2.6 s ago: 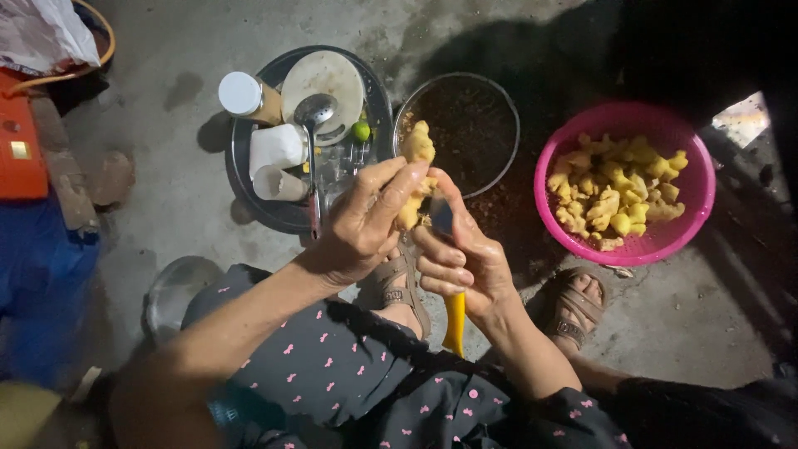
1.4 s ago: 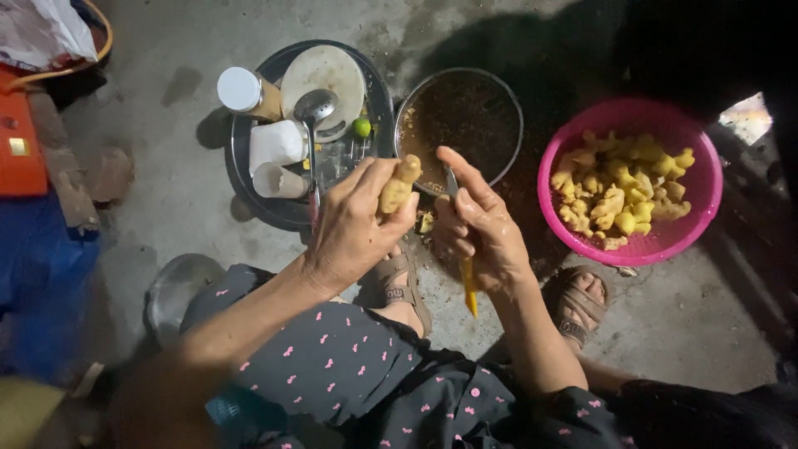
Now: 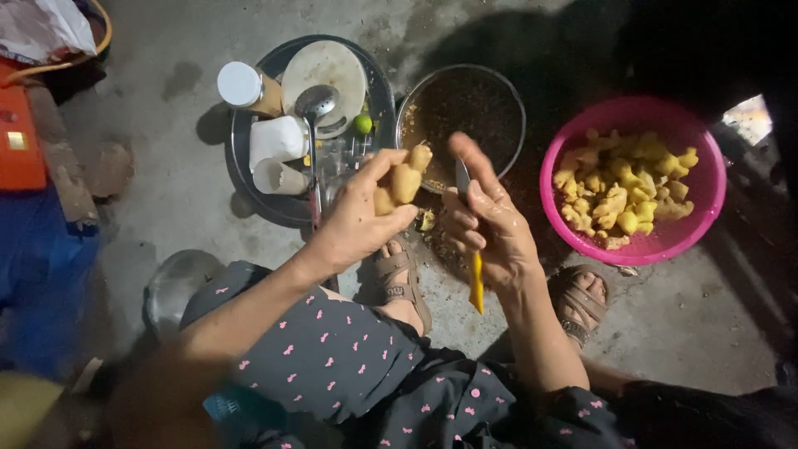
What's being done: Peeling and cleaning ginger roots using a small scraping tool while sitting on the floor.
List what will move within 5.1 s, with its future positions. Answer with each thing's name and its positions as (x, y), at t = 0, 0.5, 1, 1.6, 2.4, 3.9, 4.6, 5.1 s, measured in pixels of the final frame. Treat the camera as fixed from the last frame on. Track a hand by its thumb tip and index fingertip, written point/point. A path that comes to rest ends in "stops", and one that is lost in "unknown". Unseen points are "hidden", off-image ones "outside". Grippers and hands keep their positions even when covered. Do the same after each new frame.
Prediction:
small knife with yellow handle: (473, 243) (461, 254) (461, 253) (461, 249) (453, 261) (455, 259) (444, 260) (477, 245)
elongated knobby ginger root: (404, 181) (415, 184) (406, 187) (410, 183) (397, 171) (392, 180) (378, 186) (340, 104)
left hand: (418, 211)/(412, 160) (420, 212)/(423, 164) (398, 173)/(390, 164) (398, 172)/(395, 145) (405, 177)/(401, 137) (416, 175)/(392, 161) (400, 159)/(374, 172) (345, 67)/(352, 96)
right hand: (476, 183)/(464, 132) (452, 199)/(435, 161) (451, 206)/(436, 164) (456, 203)/(446, 175) (444, 214)/(430, 179) (443, 204)/(433, 184) (430, 216)/(419, 188) (487, 191)/(475, 153)

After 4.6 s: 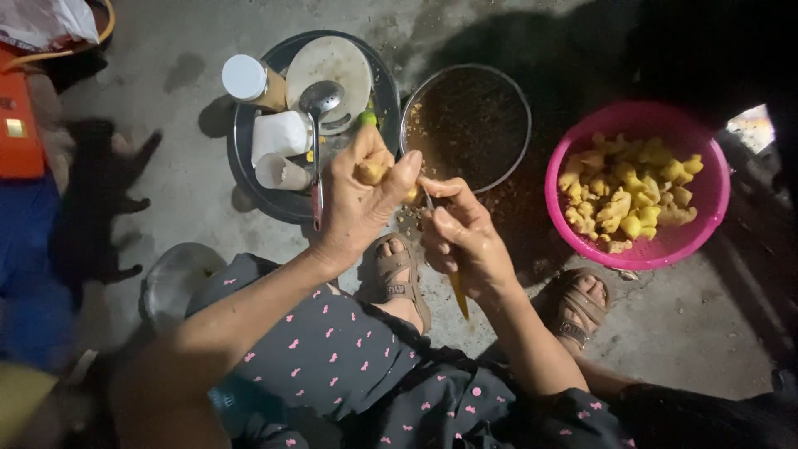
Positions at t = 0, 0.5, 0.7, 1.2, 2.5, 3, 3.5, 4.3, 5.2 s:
small knife with yellow handle: (449, 256) (484, 241) (470, 240) (460, 242) (439, 249) (452, 251) (478, 232) (452, 245) (453, 243)
elongated knobby ginger root: (387, 180) (350, 96) (401, 151) (407, 169) (408, 159) (414, 151) (413, 147) (414, 154) (415, 163)
left hand: (409, 152)/(382, 165) (356, 59)/(361, 88) (391, 92)/(403, 119) (392, 107)/(419, 150) (409, 113)/(409, 137) (409, 122)/(421, 144) (397, 112)/(413, 134) (421, 143)/(431, 122) (434, 157)/(442, 136)
right hand: (437, 211)/(426, 183) (495, 187)/(484, 149) (480, 188)/(463, 150) (465, 189)/(453, 163) (428, 207)/(443, 139) (453, 192)/(461, 130) (492, 174)/(482, 126) (452, 197)/(462, 136) (441, 195)/(449, 145)

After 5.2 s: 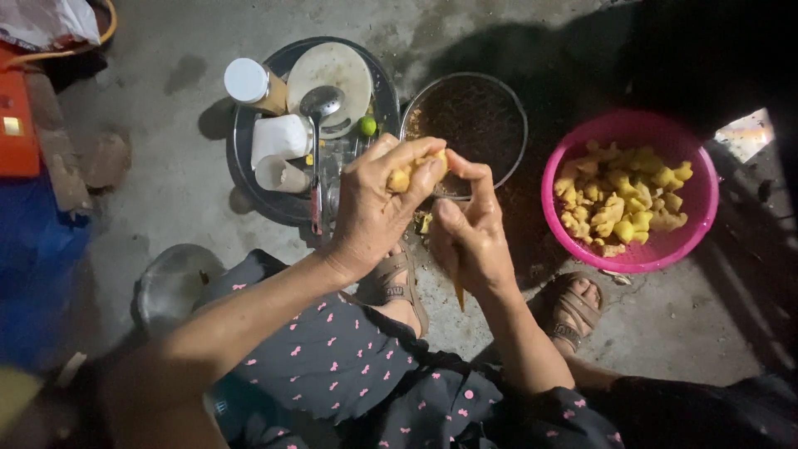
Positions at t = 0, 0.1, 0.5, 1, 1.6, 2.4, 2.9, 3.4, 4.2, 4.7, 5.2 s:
small knife with yellow handle: (453, 249) (470, 243) (480, 232) (453, 243) (457, 233) (461, 231) (463, 260) hidden hidden hidden (471, 226)
elongated knobby ginger root: (418, 171) (416, 173) (400, 151) (411, 161) (389, 154) (436, 143) (624, 171) hidden hidden hidden hidden
branched ginger root cluster: hidden hidden hidden hidden hidden hidden hidden hidden (599, 179) (601, 179) (577, 156)
left hand: (436, 166)/(444, 145) (431, 162)/(439, 142) (378, 119)/(397, 132) (392, 127)/(405, 144) (390, 107)/(402, 141) (445, 119)/(437, 122) (620, 168)/(607, 159) (594, 191)/(599, 187) (605, 200)/(618, 176) (593, 208)/(617, 183) (590, 131)/(581, 131)
right hand: (442, 202)/(450, 153) (472, 184)/(464, 153) (495, 176)/(485, 143) (458, 189)/(467, 137) (441, 209)/(436, 166) (456, 171)/(455, 156) (463, 168)/(463, 164) (463, 183)/(462, 180) (475, 189)/(471, 188) (477, 184)/(471, 183) (474, 188)/(475, 173)

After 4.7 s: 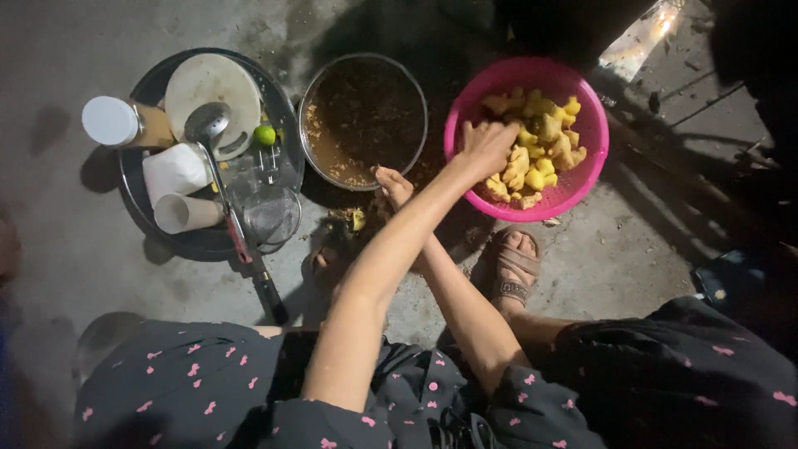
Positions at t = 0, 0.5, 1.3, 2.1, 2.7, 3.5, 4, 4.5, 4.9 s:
small knife with yellow handle: hidden (382, 217) (324, 310) (345, 293) (320, 300) (327, 304) (322, 294) (318, 311) (305, 320)
branched ginger root cluster: (499, 132) (430, 132) (247, 239) (228, 259) (228, 272) (219, 257) (222, 250) (251, 230) (238, 239)
left hand: (499, 162)/(514, 132) (431, 105)/(429, 104) (256, 262)/(230, 212) (222, 284)/(248, 210) (216, 291)/(264, 236) (214, 282)/(233, 214) (225, 267)/(191, 210) (244, 256)/(247, 228) (246, 259)/(207, 209)
right hand: (379, 171)/(376, 171) (372, 178)/(370, 163) (299, 276)/(278, 205) (315, 280)/(291, 194) (295, 298)/(282, 240) (296, 288)/(279, 231) (292, 274)/(285, 196) (273, 276)/(267, 209) (263, 282)/(271, 183)

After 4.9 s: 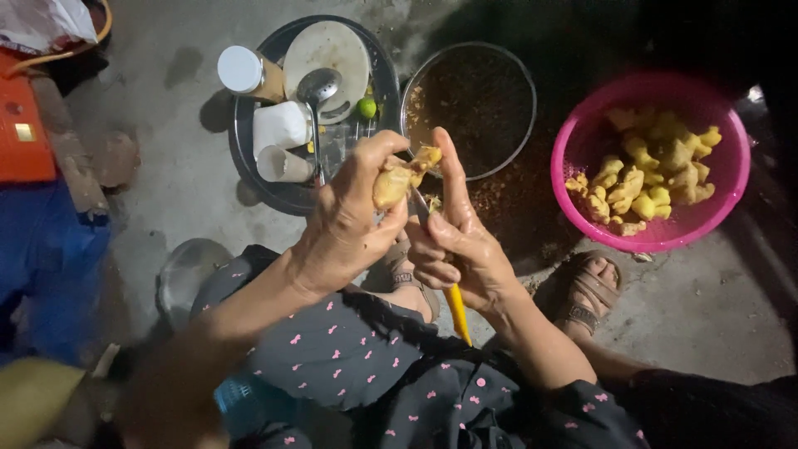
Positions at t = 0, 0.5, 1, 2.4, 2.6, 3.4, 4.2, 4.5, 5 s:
small knife with yellow handle: (444, 268) (443, 265) (443, 261) (465, 246) (454, 250) (464, 253) (460, 220) (451, 217) (460, 207)
branched ginger root cluster: (404, 177) (404, 176) (407, 179) (392, 164) (400, 173) (399, 165) (367, 120) (397, 127) (421, 149)
left hand: (395, 200)/(399, 140) (394, 199)/(406, 138) (393, 200)/(409, 136) (392, 186)/(383, 136) (402, 191)/(401, 144) (383, 183)/(409, 132) (365, 81)/(379, 83) (381, 77)/(411, 107) (450, 129)/(450, 144)
right hand: (427, 220)/(434, 135) (424, 215)/(428, 135) (421, 214)/(424, 144) (444, 212)/(442, 138) (431, 217)/(431, 149) (445, 200)/(431, 171) (450, 157)/(437, 124) (445, 154)/(447, 99) (458, 131)/(442, 88)

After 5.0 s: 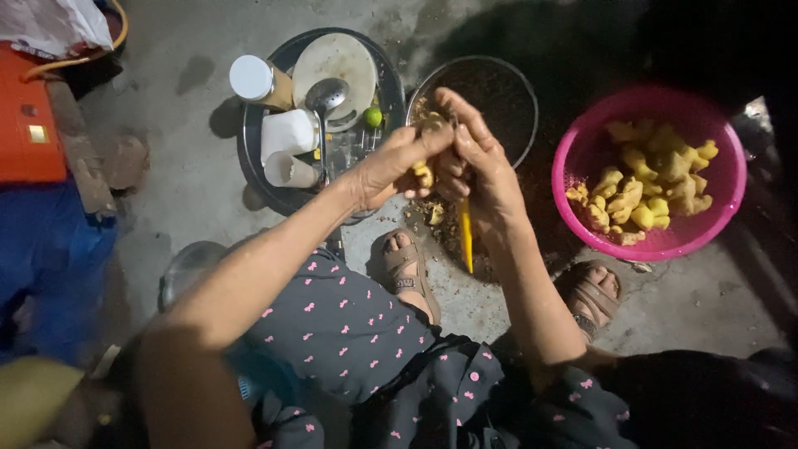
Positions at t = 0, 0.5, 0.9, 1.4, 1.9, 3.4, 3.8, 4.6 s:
small knife with yellow handle: (463, 202) (454, 216) (433, 229) (438, 214) (441, 212) (429, 212) (444, 214) (438, 212)
branched ginger root cluster: (426, 147) (415, 130) (419, 132) (418, 133) (421, 130) stops
left hand: (454, 127)/(453, 145) (381, 74)/(453, 122) (384, 85)/(446, 138) (388, 84)/(441, 133) (392, 85)/(441, 125) (397, 94)/(424, 123) (408, 102)/(423, 118) (419, 117)/(423, 125)
right hand: (462, 129)/(448, 91) (441, 160)/(453, 92) (404, 179)/(446, 101) (420, 167)/(433, 100) (427, 155)/(433, 99) (410, 172)/(433, 100) (434, 153)/(439, 104) (423, 154)/(427, 111)

